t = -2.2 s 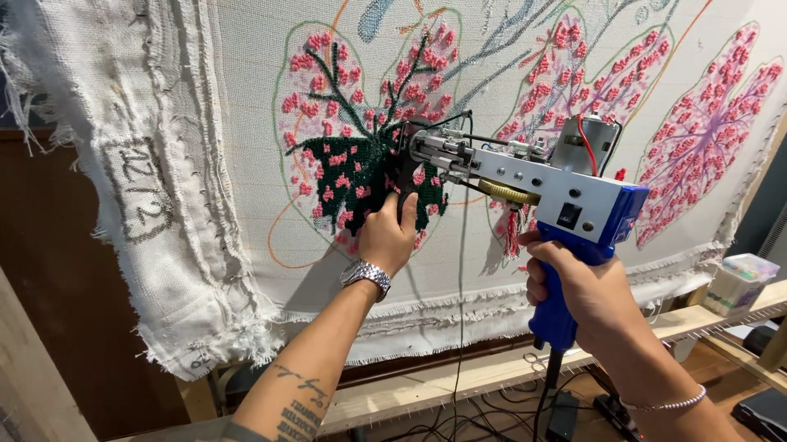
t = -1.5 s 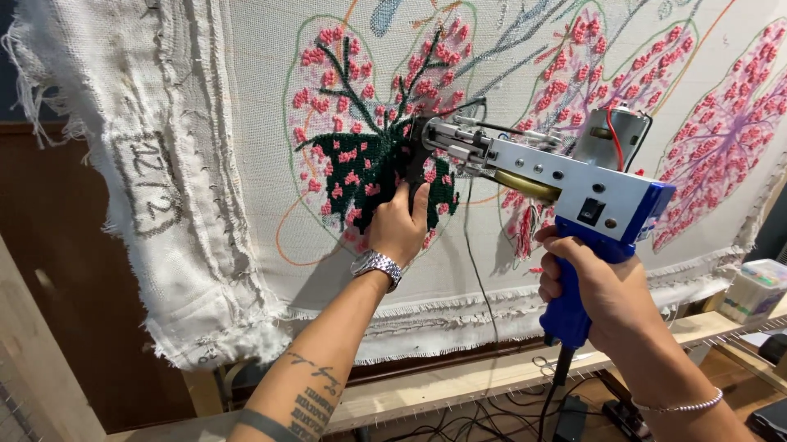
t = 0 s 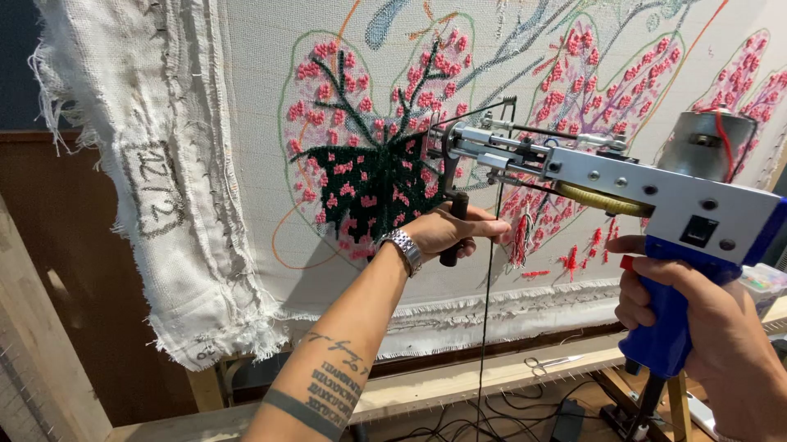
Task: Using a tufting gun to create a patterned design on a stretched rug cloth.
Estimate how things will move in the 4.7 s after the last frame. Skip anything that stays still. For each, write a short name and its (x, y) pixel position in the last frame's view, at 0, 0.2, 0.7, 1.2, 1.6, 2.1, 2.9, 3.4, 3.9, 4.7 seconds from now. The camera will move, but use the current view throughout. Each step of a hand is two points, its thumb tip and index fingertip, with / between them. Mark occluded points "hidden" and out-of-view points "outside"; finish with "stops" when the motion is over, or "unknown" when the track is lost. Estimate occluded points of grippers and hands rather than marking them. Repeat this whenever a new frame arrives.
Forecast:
blue and silver tufting gun: (646, 194) (655, 190) (626, 205) (623, 208) (588, 203) (558, 206) (563, 199) (566, 199) (573, 193) (609, 204)
dark green yarn strand: (488, 282) (486, 284) (481, 287) (479, 290) (470, 290) (468, 288) (482, 284) (487, 280) (513, 277) (528, 285)
left hand: (505, 225)/(503, 234) (506, 234)/(500, 241) (495, 242)/(502, 248) (495, 246)/(500, 252) (485, 235)/(482, 239) (467, 225)/(461, 222) (463, 212)/(460, 213) (462, 210)/(461, 213) (464, 202)/(462, 204) (489, 210)/(495, 200)
right hand: (647, 262)/(614, 252) (657, 263)/(622, 250) (628, 272)/(603, 267) (622, 273)/(601, 269) (580, 270)/(564, 262) (542, 267)/(535, 261) (543, 256)/(535, 254) (546, 256)/(535, 253) (551, 249)/(542, 249) (599, 270)/(574, 262)

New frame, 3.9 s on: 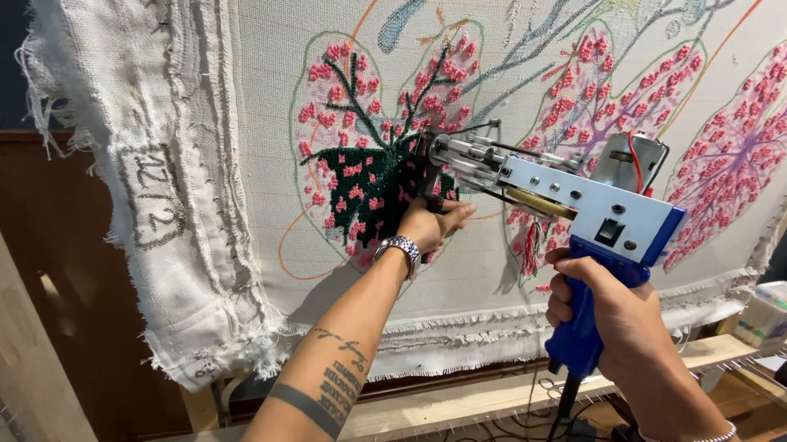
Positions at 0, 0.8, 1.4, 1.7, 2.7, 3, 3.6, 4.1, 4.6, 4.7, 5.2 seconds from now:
blue and silver tufting gun: (587, 203) (624, 215) (655, 231) (648, 227) (619, 211) (617, 209) (577, 207) (571, 202) (586, 198) (584, 197) (623, 250)
dark green yarn strand: (523, 289) (540, 298) (539, 303) (507, 302) (523, 302) (523, 303) (512, 304) (538, 299) (541, 244) (545, 238) (554, 304)
left hand: (471, 210)/(469, 212) (499, 219)/(504, 209) (524, 247)/(530, 242) (521, 250)/(520, 253) (503, 238)/(505, 237) (504, 234)/(505, 234) (490, 219)/(487, 222) (487, 210)/(482, 215) (488, 202)/(481, 211) (489, 200)/(484, 208) (499, 231)/(508, 228)
right hand: (566, 262)/(555, 260) (614, 283)/(587, 274) (652, 305)/(627, 289) (649, 300)/(624, 285) (612, 278)/(585, 268) (610, 277)/(587, 267) (569, 273)/(556, 267) (563, 267)/(551, 261) (570, 260)/(557, 256) (571, 260)/(555, 254) (618, 320)/(586, 301)

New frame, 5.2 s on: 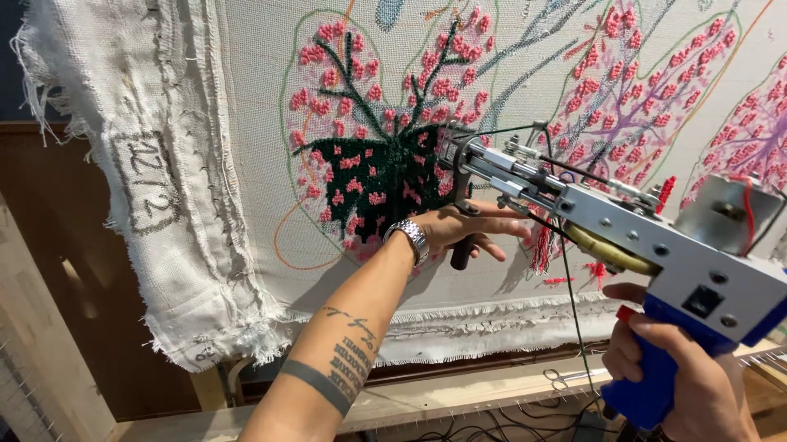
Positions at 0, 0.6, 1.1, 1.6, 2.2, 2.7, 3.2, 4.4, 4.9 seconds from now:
blue and silver tufting gun: (652, 246) (679, 232) (700, 223) (710, 225) (661, 273) (618, 280) (601, 282) (556, 221) (510, 208)
dark green yarn strand: (572, 301) (617, 285) (617, 285) (617, 285) (533, 321) (507, 343) (498, 346) (508, 338) (448, 327)
left hand: (511, 223)/(523, 219) (458, 167)/(445, 164) (441, 137)/(439, 131) (428, 134)/(425, 139) (502, 288)/(504, 267) (476, 312)/(493, 295) (475, 314)/(483, 299) (427, 285)/(446, 287) (396, 276)/(411, 276)
right hand: (643, 323)/(607, 299) (676, 318)/(633, 292) (697, 311)/(654, 293) (703, 311)/(655, 287) (676, 345)/(629, 323) (685, 318)/(615, 319) (663, 330)/(604, 327) (605, 437)/outside (688, 297)/(665, 314)

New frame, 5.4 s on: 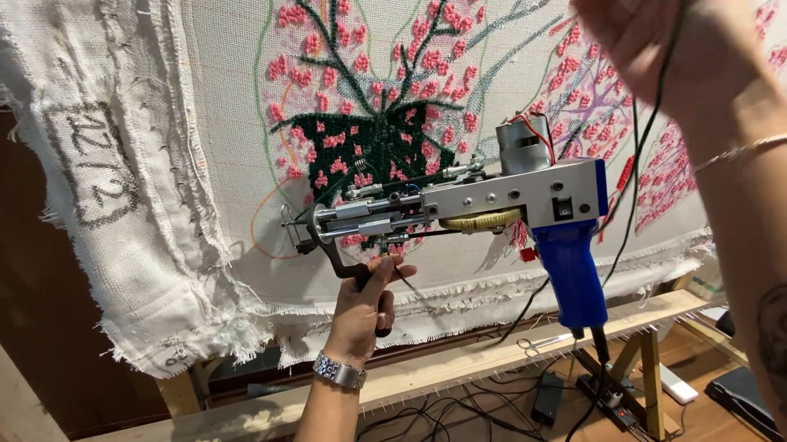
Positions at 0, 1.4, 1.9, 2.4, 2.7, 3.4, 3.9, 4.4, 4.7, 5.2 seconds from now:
blue and silver tufting gun: (510, 199) (547, 210) (610, 224) (689, 204) (680, 197) (672, 188) (626, 166) (586, 174) (580, 162) (675, 194)
dark green yarn strand: (541, 289) (405, 328) (436, 332) (519, 291) (519, 291) (519, 291) (519, 291) (519, 291) (519, 291) (519, 266)
left hand: (383, 260)/(401, 263) (414, 263)/(420, 260) (446, 259)/(448, 242) (462, 268)/(449, 225) (459, 266)/(444, 222) (459, 265)/(444, 221) (462, 262)/(435, 219) (452, 207)/(430, 209) (439, 203)/(414, 204) (507, 219)/(503, 213)

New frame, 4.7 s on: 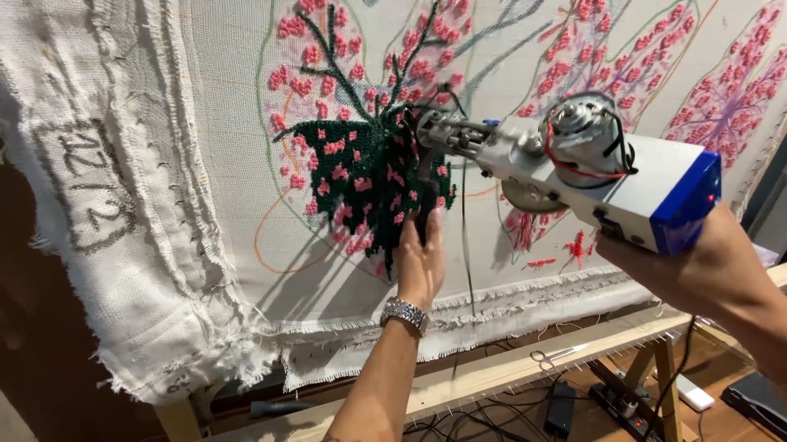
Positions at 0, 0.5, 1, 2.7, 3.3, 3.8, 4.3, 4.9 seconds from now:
blue and silver tufting gun: (572, 169) (670, 199) (694, 207) (625, 160) (555, 160) (555, 165) (657, 183) (652, 243)
dark green yarn strand: (470, 289) (507, 293) (523, 291) (478, 290) (449, 276) (442, 287) (480, 285) (482, 304)
left hand: (434, 214)/(410, 215) (502, 229)/(498, 222) (509, 241)/(522, 221) (494, 225)/(491, 237) (471, 186)/(470, 190) (470, 185)/(470, 185) (511, 206)/(509, 212) (495, 247)/(501, 246)
right hand: (595, 250)/(602, 192) (665, 272)/(648, 254) (687, 286)/(660, 263) (627, 236)/(614, 218) (612, 201)/(623, 182) unknown

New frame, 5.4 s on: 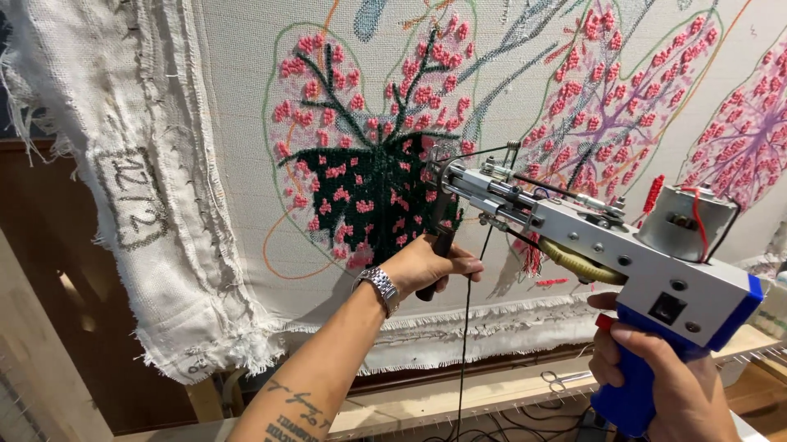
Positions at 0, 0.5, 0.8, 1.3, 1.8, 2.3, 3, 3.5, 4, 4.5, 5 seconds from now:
blue and silver tufting gun: (627, 264) (603, 254) (571, 249) (534, 244) (559, 248) (636, 258) (663, 256) (623, 256) (577, 251) (578, 248) (564, 233)
dark green yarn strand: (467, 319) (457, 321) (487, 316) (471, 312) (497, 319) (507, 318) (505, 318) (482, 326) (493, 318) (479, 320) (479, 316)
left hand: (480, 266)/(477, 272) (467, 263)/(462, 267) (466, 242)/(464, 249) (428, 214)/(437, 236) (443, 215)/(449, 237) (492, 260)/(510, 250) (505, 261)/(521, 259) (493, 279)/(489, 284) (479, 254)/(481, 255) (480, 243)/(473, 251) (475, 234)/(471, 246)
right hand: (619, 332)/(594, 307) (592, 320)/(578, 296) (567, 319)/(557, 296) (527, 309)/(521, 299) (550, 315)/(541, 296) (633, 329)/(610, 302) (659, 329)/(626, 299) (621, 325)/(596, 303) (573, 322)/(565, 302) (571, 315)/(553, 300) (558, 303)/(544, 294)

